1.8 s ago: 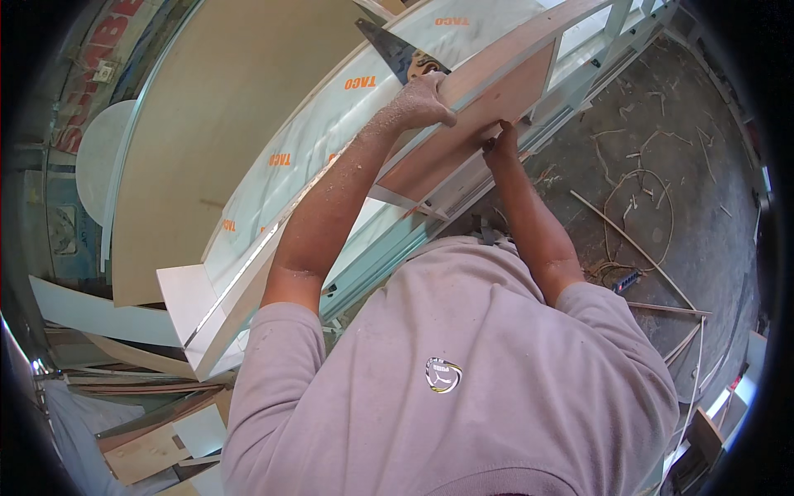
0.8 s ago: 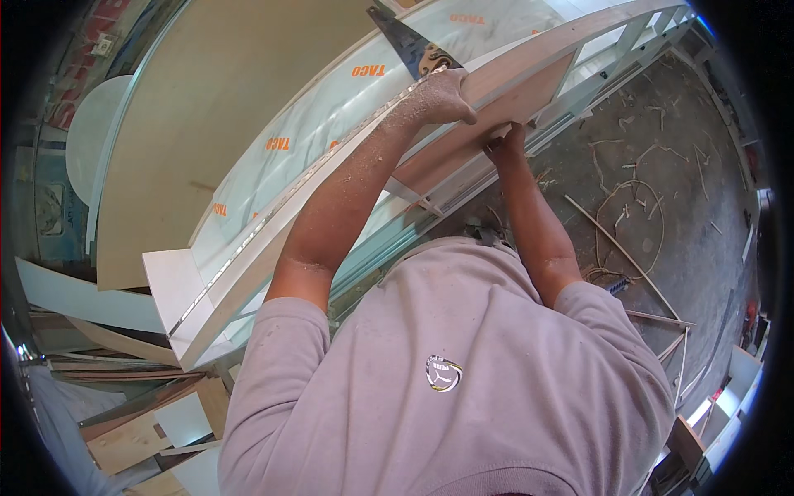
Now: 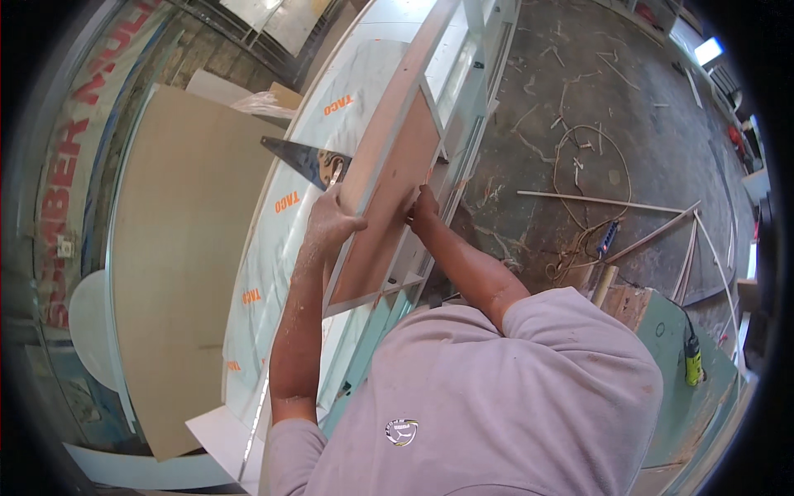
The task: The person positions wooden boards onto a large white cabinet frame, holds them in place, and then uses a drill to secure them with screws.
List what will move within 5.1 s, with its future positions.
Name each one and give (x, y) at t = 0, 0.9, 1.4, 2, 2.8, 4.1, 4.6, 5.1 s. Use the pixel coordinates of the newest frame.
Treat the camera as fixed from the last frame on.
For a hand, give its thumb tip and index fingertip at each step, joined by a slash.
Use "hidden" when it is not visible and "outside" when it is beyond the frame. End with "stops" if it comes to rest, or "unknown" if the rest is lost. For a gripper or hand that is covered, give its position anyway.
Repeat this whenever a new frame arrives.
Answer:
reddish-brown plywood board: (390, 202) (377, 214) (376, 217) (392, 225) (454, 103) (439, 81) stops
left hand: (364, 224)/(353, 197) (357, 229)/(348, 205) (357, 229)/(348, 206) (368, 217)/(355, 203) (364, 111)/(345, 124) (443, 35)/(428, 32) stops
right hand: (421, 184)/(413, 197) (413, 196)/(407, 212) (414, 199)/(405, 216) (437, 197)/(422, 216) (494, 83)/(484, 111) (473, 72)/(458, 75) (466, 73)/(460, 83) (467, 68)/(460, 81)

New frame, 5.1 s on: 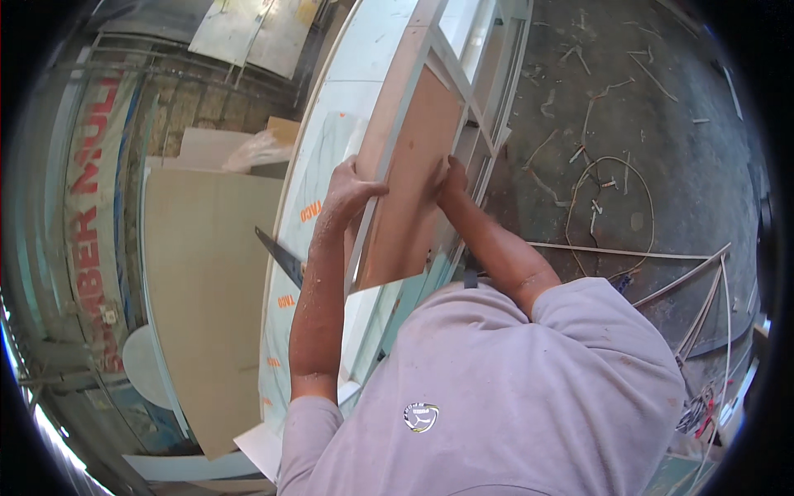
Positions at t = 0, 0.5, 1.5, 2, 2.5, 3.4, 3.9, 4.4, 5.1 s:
reddish-brown plywood board: (409, 180) (414, 168) (415, 169) (423, 175) (422, 171) (421, 172) (419, 178) (413, 170) (398, 195)
left hand: (384, 189)/(374, 169) (392, 174)/(385, 148) (396, 175)/(386, 150) (394, 173)/(382, 151) (395, 170)/(383, 146) (394, 174)/(381, 145) (387, 181)/(373, 157) stops
right hand: (450, 157)/(445, 165) (443, 156)/(445, 163) (447, 156)/(448, 168) (450, 151)/(447, 156) (450, 153)/(447, 155) (448, 155)/(446, 157) (442, 164)/(440, 163) (447, 169)/(442, 168) (432, 194)/(429, 197)

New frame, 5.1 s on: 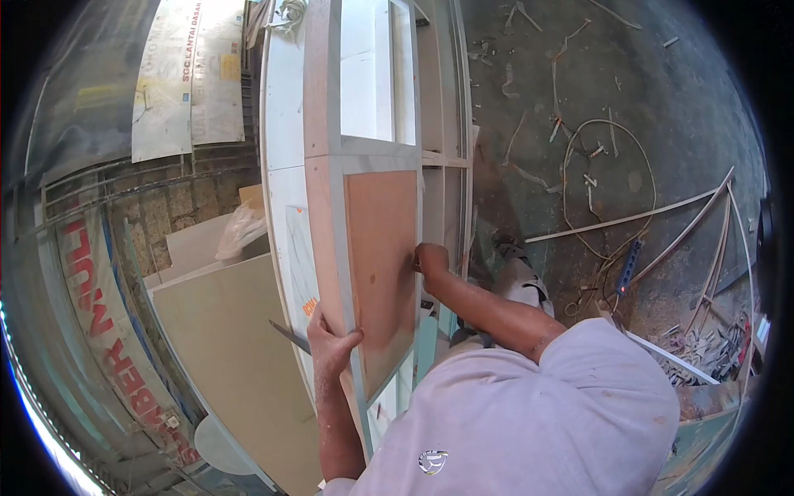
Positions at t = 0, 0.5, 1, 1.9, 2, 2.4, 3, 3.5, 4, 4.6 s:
reddish-brown plywood board: (382, 273) (389, 274) (395, 275) (418, 270) (423, 271) (438, 246) (503, 140) (440, 54) (411, 49) (394, 51)
left hand: (358, 331)/(343, 303) (360, 332)/(341, 303) (362, 332)/(346, 300) (332, 303)/(341, 316) (321, 310)/(339, 321) (314, 301)/(337, 312) (309, 303)/(347, 325) (298, 289)/(329, 295) (290, 74)/(284, 101) (354, 67)/(330, 73)
right hand: (415, 259)/(413, 262) (417, 260)/(417, 262) (428, 234)/(422, 253) (463, 220)/(465, 230) (474, 224)/(473, 235) (489, 220)/(485, 225) (560, 97)/(537, 98) (492, 19)/(472, 29) (436, 2)/(415, 10) (418, 5)/(402, 18)

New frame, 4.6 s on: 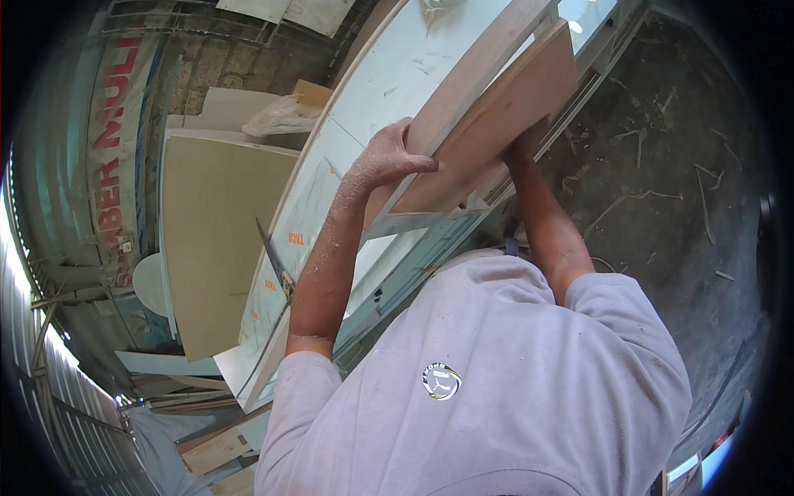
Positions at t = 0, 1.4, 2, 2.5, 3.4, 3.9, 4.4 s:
reddish-brown plywood board: (496, 126) (475, 121) (476, 131) (498, 121) (499, 124) (483, 122) (478, 119)
right hand: (551, 113)/(531, 102) (519, 114)/(513, 128) (517, 112)/(509, 126) (527, 102)/(517, 106) (518, 114)/(514, 113) (521, 109)/(514, 120) (519, 108)/(510, 121)

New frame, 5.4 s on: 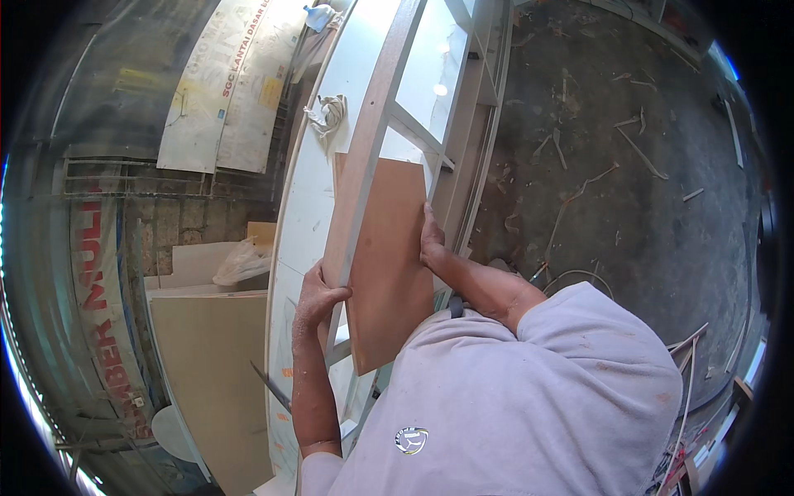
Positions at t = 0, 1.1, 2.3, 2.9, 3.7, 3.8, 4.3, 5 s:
reddish-brown plywood board: (387, 258) (392, 238) (390, 231) (391, 232) (389, 228) (388, 228) (387, 230) (386, 257)
left hand: (348, 292)/(342, 265) (366, 264)/(351, 240) (357, 254)/(349, 237) unknown
right hand: (427, 205)/(419, 223) (442, 198)/(422, 214) (433, 203)/(427, 208) (427, 208)/(425, 216) (423, 206)/(426, 216) (423, 207)/(427, 216) (423, 204)/(423, 215) (417, 222)/(417, 231)

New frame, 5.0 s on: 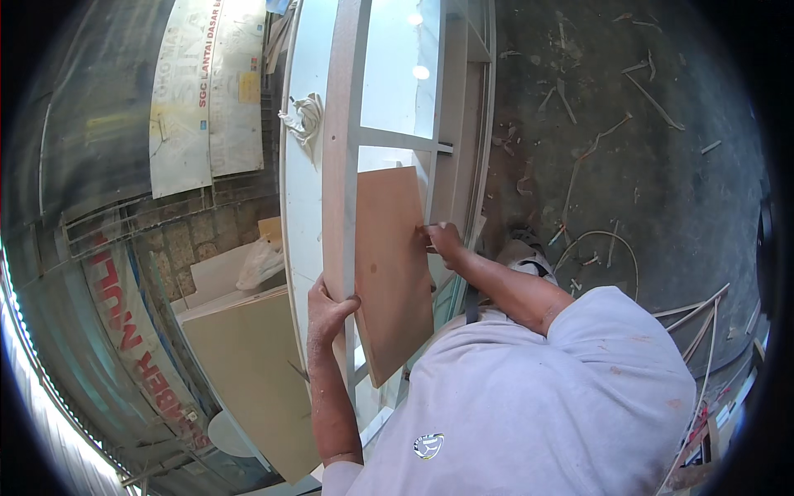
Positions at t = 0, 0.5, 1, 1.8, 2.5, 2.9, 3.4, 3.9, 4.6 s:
reddish-brown plywood board: (393, 267) (397, 274) (393, 265) (401, 250) stops
left hand: (355, 298)/(347, 275) (356, 272)/(351, 254) (355, 256)/(313, 245) (379, 371)/(374, 374) (370, 363)/(369, 364) (372, 363)/(372, 365) (372, 353)/(376, 354) stops
right hand: (420, 225)/(421, 233) (417, 224)/(423, 235) (426, 211)/(416, 217) (435, 199)/(418, 198) (431, 194)/(419, 198) (433, 193)/(430, 207) (429, 173)/(426, 188) (425, 171)/(423, 186) (430, 176)/(423, 187)

